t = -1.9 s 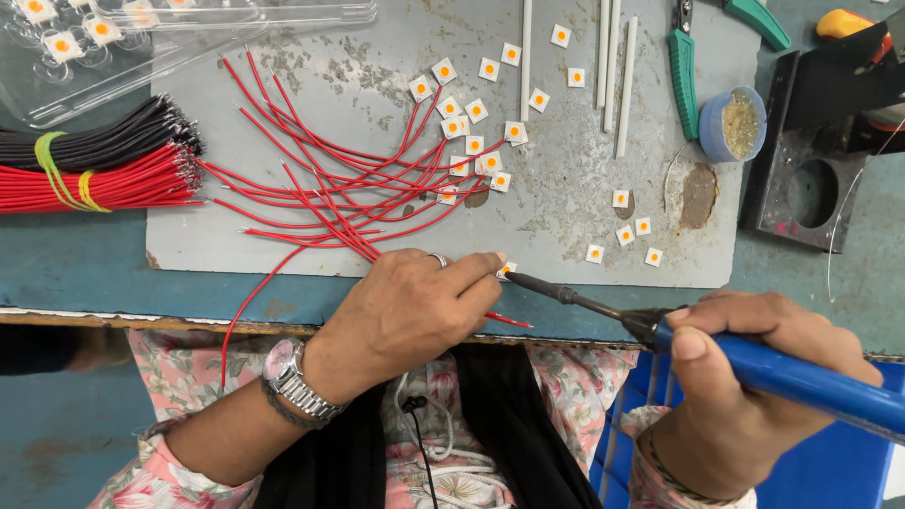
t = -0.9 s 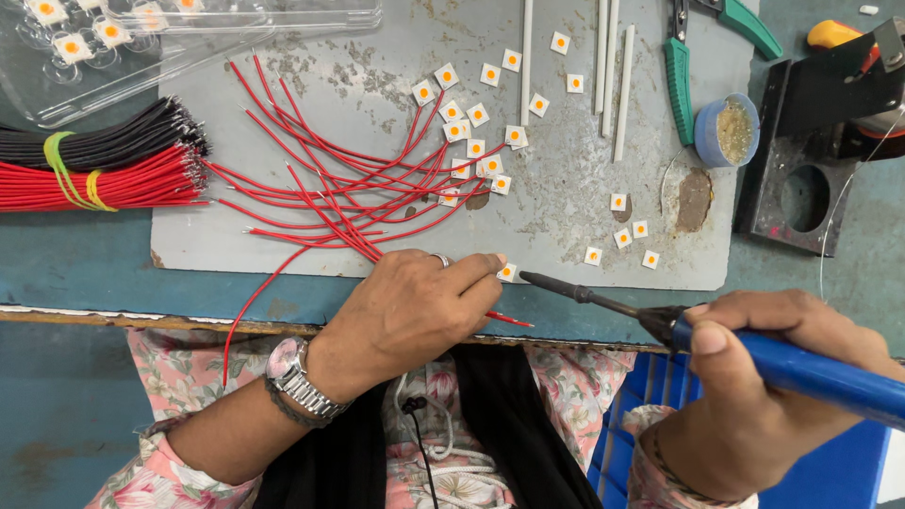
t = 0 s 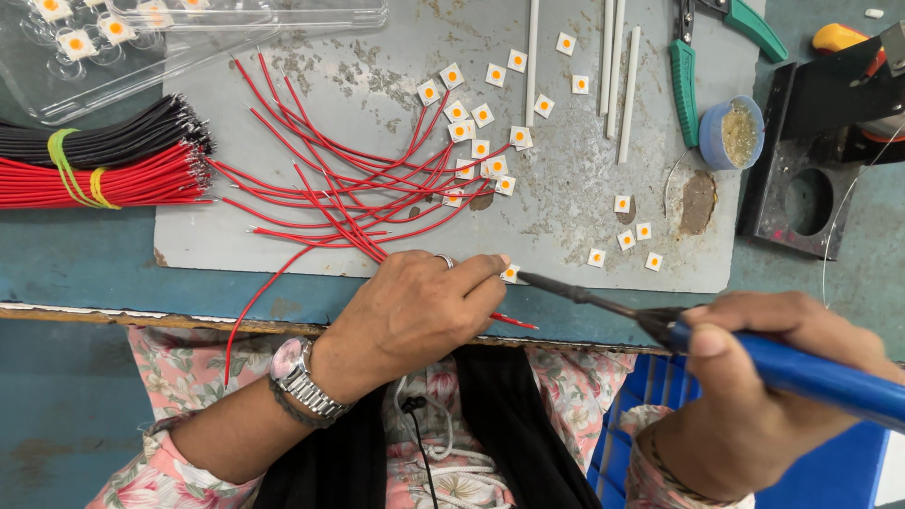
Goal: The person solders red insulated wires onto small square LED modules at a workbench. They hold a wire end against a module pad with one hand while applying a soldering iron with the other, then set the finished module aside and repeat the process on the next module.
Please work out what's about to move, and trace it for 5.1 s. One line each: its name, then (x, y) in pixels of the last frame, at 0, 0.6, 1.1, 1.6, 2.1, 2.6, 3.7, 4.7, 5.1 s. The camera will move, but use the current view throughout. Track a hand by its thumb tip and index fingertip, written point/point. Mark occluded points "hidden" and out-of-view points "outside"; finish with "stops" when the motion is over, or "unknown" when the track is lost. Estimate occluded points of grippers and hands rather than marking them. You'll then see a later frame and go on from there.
blue soldering iron: (696, 336) (634, 120) (524, 101) (599, 191) (619, 217) (616, 199) (560, 224) (774, 314) (686, 350)
square LED module: (511, 273) (498, 266) (408, 208) (426, 210) (426, 203) stops
square LED module: hidden hidden hidden hidden (537, 243) (537, 243) (510, 244) (510, 272) (510, 273)
bunch of red-wired LED modules: (382, 180) (382, 180) (349, 178) (353, 179) (353, 179) (355, 159) (366, 159) stops
small bunch of red wires: (493, 317) (479, 300) (383, 240) (386, 211) (458, 259) (458, 205) (481, 310) (490, 310) (491, 309)
left hand: (482, 299)/(473, 295) (478, 308)/(476, 277) (395, 240)/(386, 226) (389, 217)/(384, 195) (453, 273)/(459, 244) (458, 218)/(456, 165) (470, 309)/(471, 298) (474, 306)/(472, 293) (476, 301)/(475, 290)
right hand: (698, 318)/(721, 325) (586, 178)/(613, 141) (517, 175)/(498, 126) (569, 247)/(576, 214) (583, 258)/(605, 239) (572, 253)/(600, 223) (518, 257)/(546, 247) (756, 337)/(787, 315) (693, 349)/(721, 339)

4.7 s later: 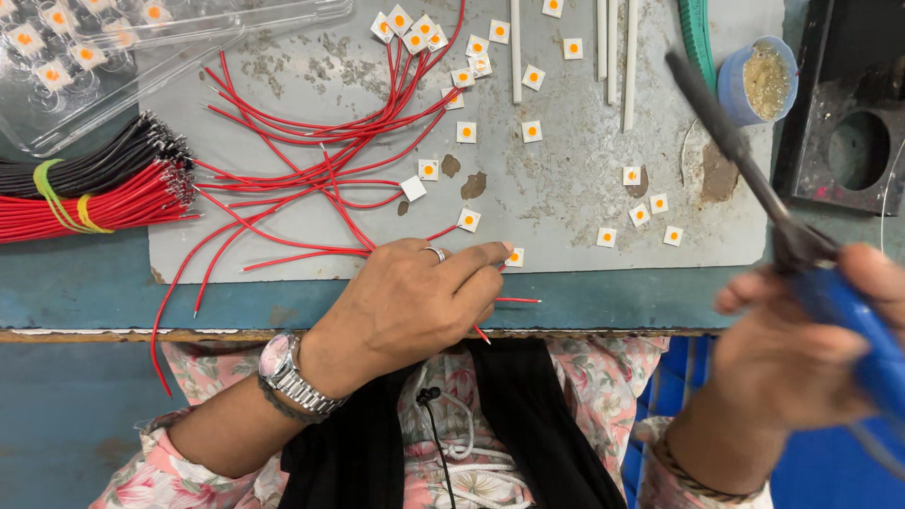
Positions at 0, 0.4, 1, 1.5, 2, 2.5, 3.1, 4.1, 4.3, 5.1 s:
blue soldering iron: (820, 283) (713, 331) (687, 318) (799, 313) (896, 249) (898, 203) (819, 329) (719, 306) (749, 306) (648, 234)
square LED module: (515, 257) (514, 258) (514, 256) (512, 257) (495, 262) (497, 262) (515, 256) (516, 254) (516, 255) (524, 163)
square LED module: (607, 238) (607, 238) (607, 238) (607, 238) (607, 238) (607, 238) (607, 238) (607, 238) (607, 238) (579, 256)
small bunch of red wires: (495, 300) (496, 299) (499, 298) (499, 297) (472, 300) (475, 299) (503, 294) (508, 294) (507, 293) (494, 276)
left hand: (478, 296)/(474, 283) (480, 292)/(477, 280) (477, 288)/(472, 282) (476, 300)/(467, 284) (464, 305)/(473, 270) (467, 302)/(469, 274) (478, 299)/(472, 281) (481, 286)/(482, 272) (484, 290)/(483, 273) (472, 283)/(498, 259)
right hand: (798, 310)/(836, 282) (719, 330)/(754, 316) (671, 299)/(686, 298) (822, 304)/(838, 301) outside outside/(889, 179) (858, 314)/(876, 301) (723, 287)/(729, 283) (770, 287)/(776, 286) (587, 261)/(627, 241)

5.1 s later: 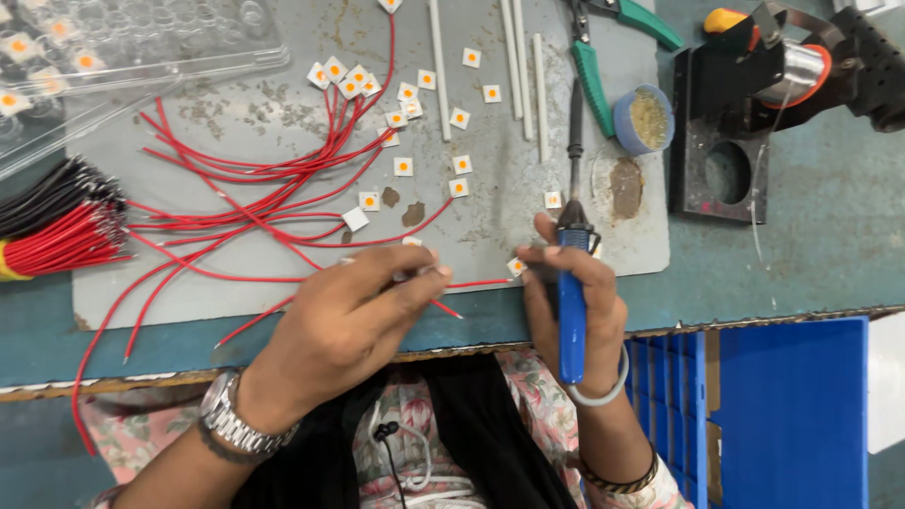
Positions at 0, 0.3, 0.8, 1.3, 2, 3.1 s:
blue soldering iron: (574, 243) (542, 247) (529, 248) (556, 259) (647, 337) (643, 338)
square LED module: (516, 266) (484, 273) (476, 276) (469, 280) stops
small bunch of red wires: (441, 288) (435, 292) (446, 298) (435, 342) stops
left hand: (421, 297)/(443, 271) (434, 304)/(436, 285) (445, 310)/(439, 296) (438, 320)/(439, 295) (432, 308)/(436, 295) (437, 309)/(436, 298)
right hand: (526, 272)/(557, 250) (485, 291)/(527, 260) (485, 285)/(512, 262) (522, 285)/(544, 260) (665, 340)/(720, 313) (630, 330)/(726, 316)

